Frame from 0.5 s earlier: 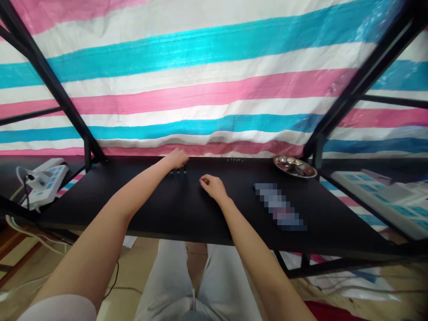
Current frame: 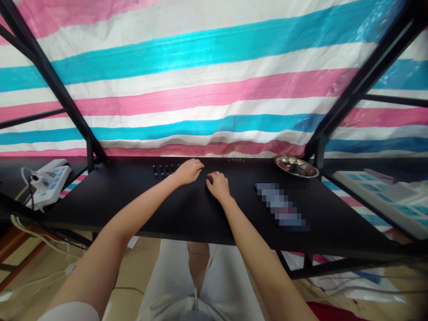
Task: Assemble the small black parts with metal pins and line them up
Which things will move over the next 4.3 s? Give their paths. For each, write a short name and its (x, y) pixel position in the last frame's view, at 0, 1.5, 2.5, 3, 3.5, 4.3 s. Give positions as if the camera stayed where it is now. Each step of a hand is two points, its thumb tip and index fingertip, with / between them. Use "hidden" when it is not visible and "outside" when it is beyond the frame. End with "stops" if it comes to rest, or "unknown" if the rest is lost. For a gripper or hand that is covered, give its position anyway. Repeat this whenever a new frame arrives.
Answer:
left hand: (200, 170)/(204, 169) (195, 180)/(194, 168) (200, 176)/(201, 173) (199, 175)/(199, 174) (192, 170)/(193, 171) (199, 173)/(198, 174)
right hand: (208, 180)/(207, 176) (207, 182)/(206, 177) (206, 171)/(203, 172) (206, 172)/(205, 173) (208, 169)/(207, 171) (203, 175)/(203, 176)

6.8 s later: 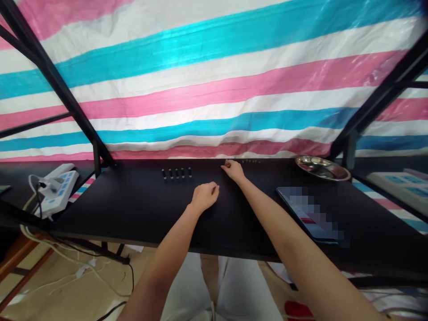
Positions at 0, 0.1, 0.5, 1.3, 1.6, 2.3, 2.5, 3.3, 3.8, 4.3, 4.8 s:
small black part with metal pin: (190, 172) (190, 172) (190, 172) (190, 172) (190, 172) (198, 175) (200, 176) (215, 179) (217, 177) (220, 173) (214, 178)
left hand: (218, 187)/(218, 193) (218, 187)/(218, 193) (217, 187)/(218, 192) (213, 184)/(214, 187) (201, 181)/(192, 166) (194, 176)/(190, 168) (201, 177)/(200, 174) (220, 181)/(215, 179) (218, 179)/(213, 178) stops
right hand: (222, 167)/(224, 167) (223, 168)/(224, 167) (226, 169)/(225, 167) (227, 171)/(229, 164) (232, 168)/(231, 166) (223, 180)/(218, 176) (221, 180)/(218, 177) (224, 175)/(219, 175) (224, 174)/(221, 174) (227, 174)/(223, 174) (218, 182)/(217, 184)

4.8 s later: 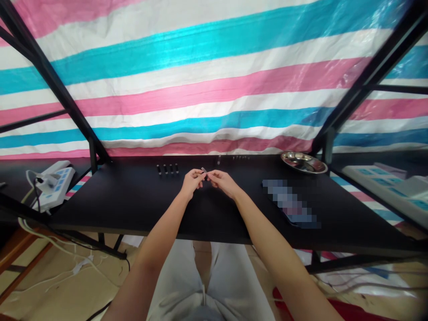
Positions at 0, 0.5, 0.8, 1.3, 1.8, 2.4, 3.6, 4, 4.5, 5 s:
small black part with metal pin: (205, 172) (206, 173) (207, 177) (205, 176) hidden hidden (220, 162) stops
small black part with metal pin: (177, 169) (177, 169) (177, 169) (177, 169) (177, 169) (177, 169) (177, 169) (177, 169) (177, 168) (187, 168)
left hand: (207, 173)/(203, 173) (206, 172)/(203, 174) (204, 172)/(203, 175) (199, 172)/(201, 175) (198, 175)/(200, 176) (199, 175)/(201, 177) (200, 176)/(202, 177) (197, 175)/(198, 170) (187, 172)/(172, 162) (193, 167)/(189, 166)
right hand: (208, 175)/(207, 177) (206, 177)/(205, 178) (203, 183)/(206, 183) (203, 181)/(207, 182) (214, 164)/(215, 165) (214, 164)/(215, 165) (218, 166)/(218, 165) (219, 167)/(222, 165) (218, 171)/(215, 169) (213, 172)/(211, 171)

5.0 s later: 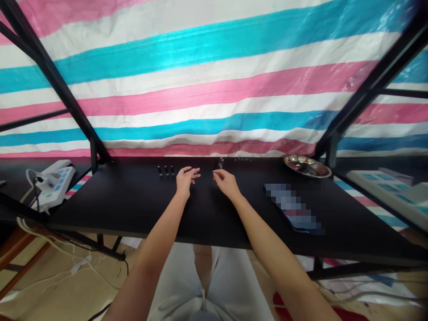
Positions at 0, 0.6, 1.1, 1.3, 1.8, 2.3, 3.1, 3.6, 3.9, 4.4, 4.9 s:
small black part with metal pin: (188, 170) (202, 171) (207, 171) (207, 171) (209, 172) (212, 173) (205, 171) (206, 174) (207, 175) (207, 177) (220, 167)
left hand: (195, 169)/(191, 168) (205, 173)/(204, 170) (205, 174)/(204, 173) (206, 173)/(203, 173) (206, 173)/(203, 173) (202, 171)/(201, 171) (207, 175)/(205, 175) (206, 175)/(205, 176) (207, 176)/(205, 176) (205, 173)/(205, 175) (202, 180)/(205, 178)
right hand: (214, 174)/(212, 173) (213, 170)/(209, 170) (213, 171)/(210, 171) (213, 170)/(211, 170) (213, 171)/(212, 169) (216, 169)/(215, 167) (207, 176)/(206, 176) (206, 179)/(206, 180) (206, 181)/(206, 182) (204, 184)/(207, 186) (217, 169)/(217, 171)

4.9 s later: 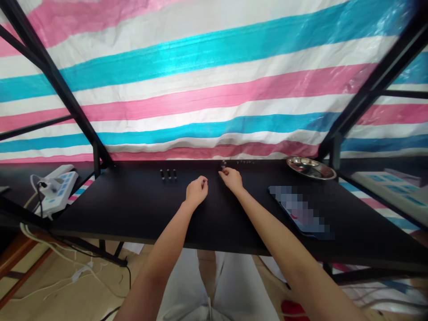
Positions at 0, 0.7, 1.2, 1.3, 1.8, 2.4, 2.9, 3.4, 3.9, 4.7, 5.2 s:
small black part with metal pin: (175, 174) (175, 174) (175, 174) (175, 174) (175, 174) (175, 174) (175, 174) (176, 175) (200, 175) (215, 174) (209, 180)
left hand: (206, 183)/(209, 182) (207, 184)/(211, 182) (208, 184)/(211, 183) (208, 185)/(212, 183) (208, 185)/(211, 184) (197, 179)/(193, 168) (176, 171)/(176, 165) (177, 173)/(176, 169) (197, 171)/(196, 172) (206, 179)/(203, 179) (211, 183)/(207, 180)
right hand: (220, 172)/(220, 174) (218, 172)/(219, 173) (226, 174)/(225, 172) (227, 174)/(226, 172) (223, 173)/(224, 173) (221, 175)/(221, 172) (217, 182)/(213, 179) (217, 182)/(212, 180) (214, 179)/(212, 175) (221, 174)/(217, 174) (209, 185)/(208, 186)

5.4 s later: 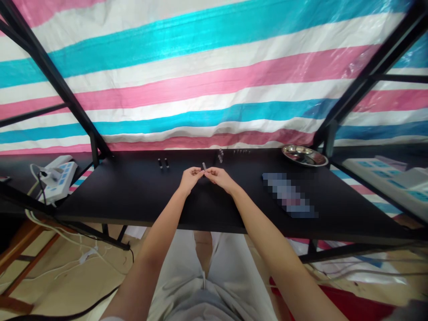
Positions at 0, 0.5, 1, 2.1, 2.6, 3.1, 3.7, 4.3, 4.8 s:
small black part with metal pin: (205, 169) (221, 162) stops
small black part with metal pin: (167, 163) (167, 163) (167, 163) (167, 163) (167, 163) (174, 163) (182, 163) (202, 168) (201, 165)
left hand: (205, 172)/(203, 171) (200, 166)/(198, 167) (203, 167)/(200, 168) (217, 164)/(214, 164) (209, 168)/(208, 164) (178, 164)/(170, 154) (186, 166)/(184, 159) (201, 170)/(205, 162) (198, 166)/(197, 159)
right hand: (204, 173)/(204, 175) (220, 166)/(220, 167) (221, 163)/(221, 164) (222, 168)/(223, 168) (218, 167)/(221, 172) (211, 168)/(215, 174) (209, 169)/(213, 175) (205, 171)/(204, 173) (206, 170)/(206, 172)

